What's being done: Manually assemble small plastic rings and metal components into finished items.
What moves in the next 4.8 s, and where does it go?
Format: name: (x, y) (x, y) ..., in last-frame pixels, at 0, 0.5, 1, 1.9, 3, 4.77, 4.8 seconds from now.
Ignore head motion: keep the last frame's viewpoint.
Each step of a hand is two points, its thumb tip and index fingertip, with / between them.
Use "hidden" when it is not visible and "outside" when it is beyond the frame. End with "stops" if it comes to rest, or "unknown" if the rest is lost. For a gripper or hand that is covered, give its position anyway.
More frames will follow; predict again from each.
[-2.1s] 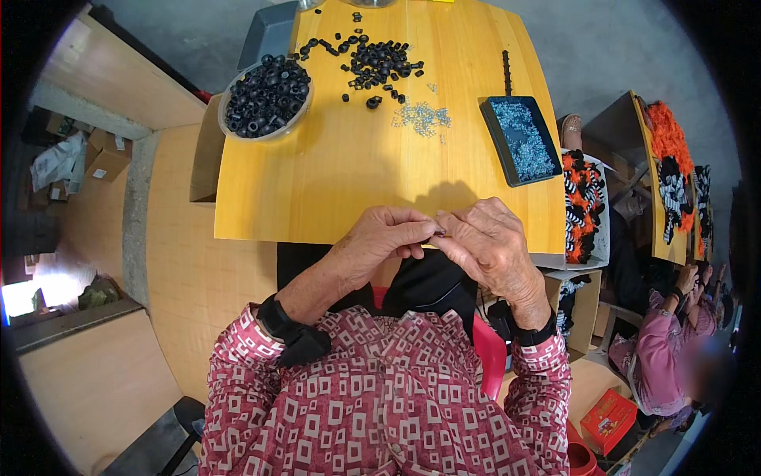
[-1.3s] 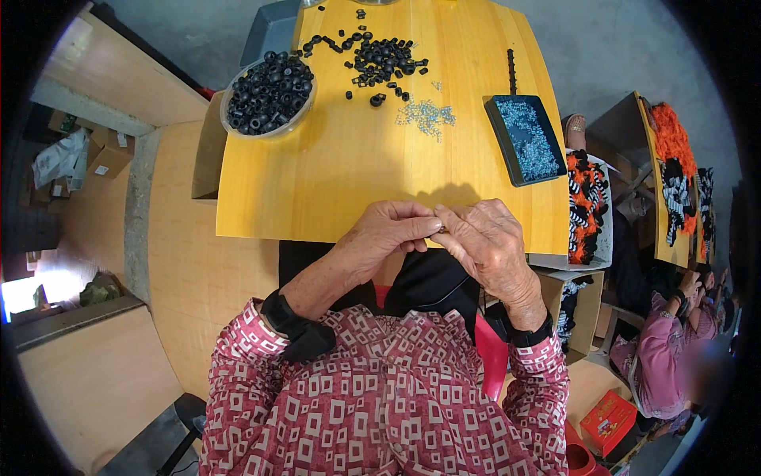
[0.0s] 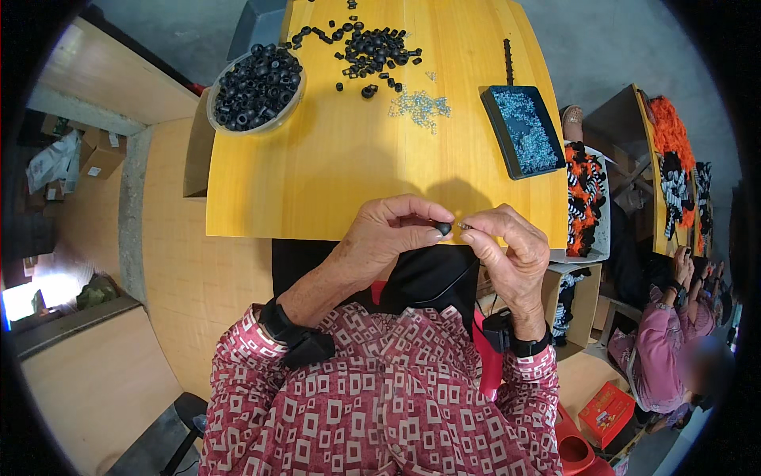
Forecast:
round black plastic ring: (442, 227) (441, 219) (440, 224) (386, 185) (366, 165) (430, 210) (431, 210)
small black plastic plug: (339, 87) (339, 87) (339, 87) (339, 87) (376, 169) (445, 212) (444, 212)
small metal spring: (464, 226) (459, 225) (448, 226) hidden hidden hidden hidden
left hand: (436, 235)/(444, 216) (429, 218)/(437, 208) (432, 226)/(438, 212) (376, 188)/(383, 174) (356, 169)/(359, 157) (418, 212)/(427, 198) (419, 213)/(427, 199)
right hand: (465, 235)/(469, 224) (460, 236)/(465, 223) (450, 236)/(456, 221) (430, 82)/(431, 75) (393, 174)/(389, 161) (449, 223)/(449, 203) (449, 224)/(449, 203)

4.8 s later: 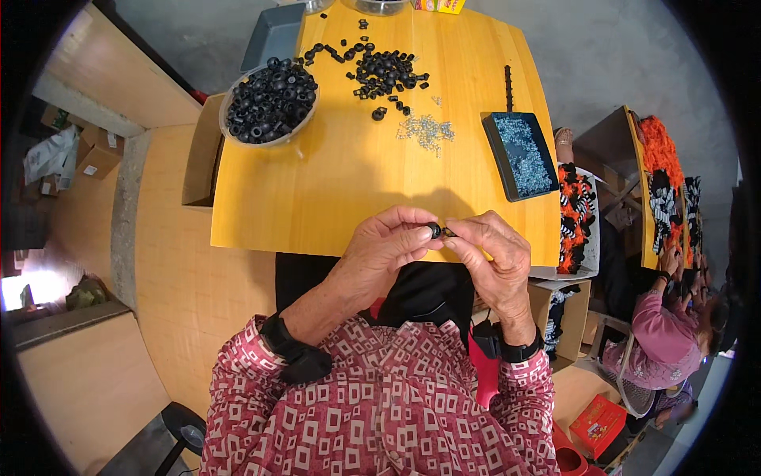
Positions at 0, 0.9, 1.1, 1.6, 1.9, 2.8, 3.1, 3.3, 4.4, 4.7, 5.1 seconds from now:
round black plastic ring: (434, 230) (424, 231) (423, 231) (432, 235) (432, 234) (432, 235) (431, 237) (432, 237) (433, 243) (437, 242) (440, 247)
left hand: (422, 232)/(430, 219) (423, 236)/(426, 226) (420, 234)/(419, 225) (421, 236)/(427, 225) (420, 235)/(428, 225) (422, 237)/(426, 226) (425, 236)/(427, 226) (424, 239)/(428, 229) (428, 242)/(437, 238) stops
right hand: (451, 243)/(451, 223) (447, 252)/(437, 230) (435, 246)/(433, 222) (445, 244)/(444, 228) (447, 245)/(449, 227) (446, 247)/(449, 231) (446, 250)/(447, 233) (444, 250)/(446, 234) (431, 262)/(440, 229) (431, 252)/(445, 223) (435, 254)/(451, 231)

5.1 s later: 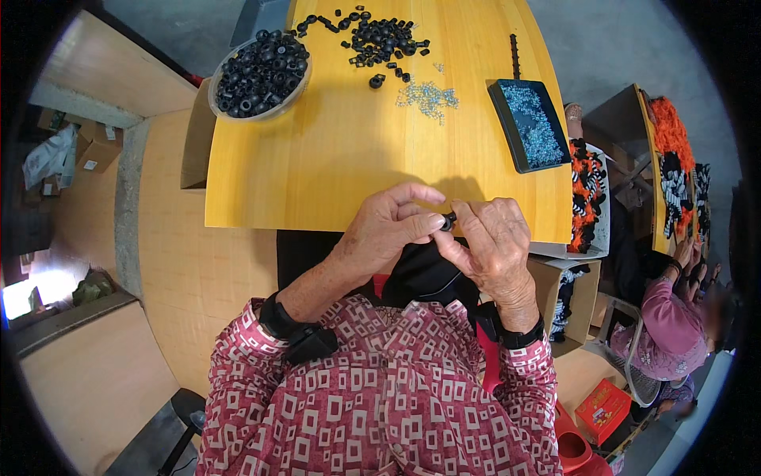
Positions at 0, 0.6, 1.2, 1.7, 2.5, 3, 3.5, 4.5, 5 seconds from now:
left hand: (435, 217)/(444, 212) (438, 234)/(442, 233) (443, 232)/(450, 223) (443, 228)/(451, 221) (435, 232)/(442, 222) (436, 233)/(442, 227) (436, 215)/(445, 209) (440, 225)/(448, 219) (439, 229)/(446, 221)
right hand: (441, 230)/(458, 204) (441, 238)/(458, 228) (451, 246)/(461, 214) (461, 232)/(459, 212) (455, 232)/(454, 215) (454, 242)/(447, 216) (434, 229)/(450, 191) (441, 234)/(455, 205) (449, 237)/(456, 210)

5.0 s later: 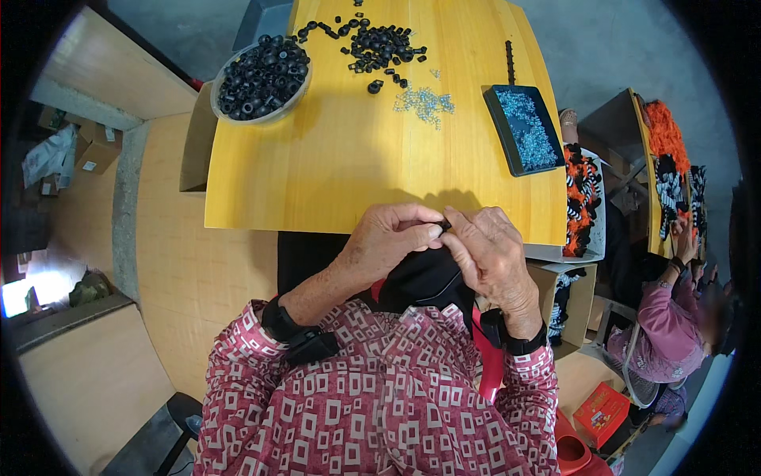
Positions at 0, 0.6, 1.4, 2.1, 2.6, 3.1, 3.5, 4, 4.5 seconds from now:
right hand: (445, 240)/(452, 214) (449, 243)/(454, 223) (437, 245)/(449, 211) (454, 243)/(454, 221) (455, 246)/(455, 229) stops

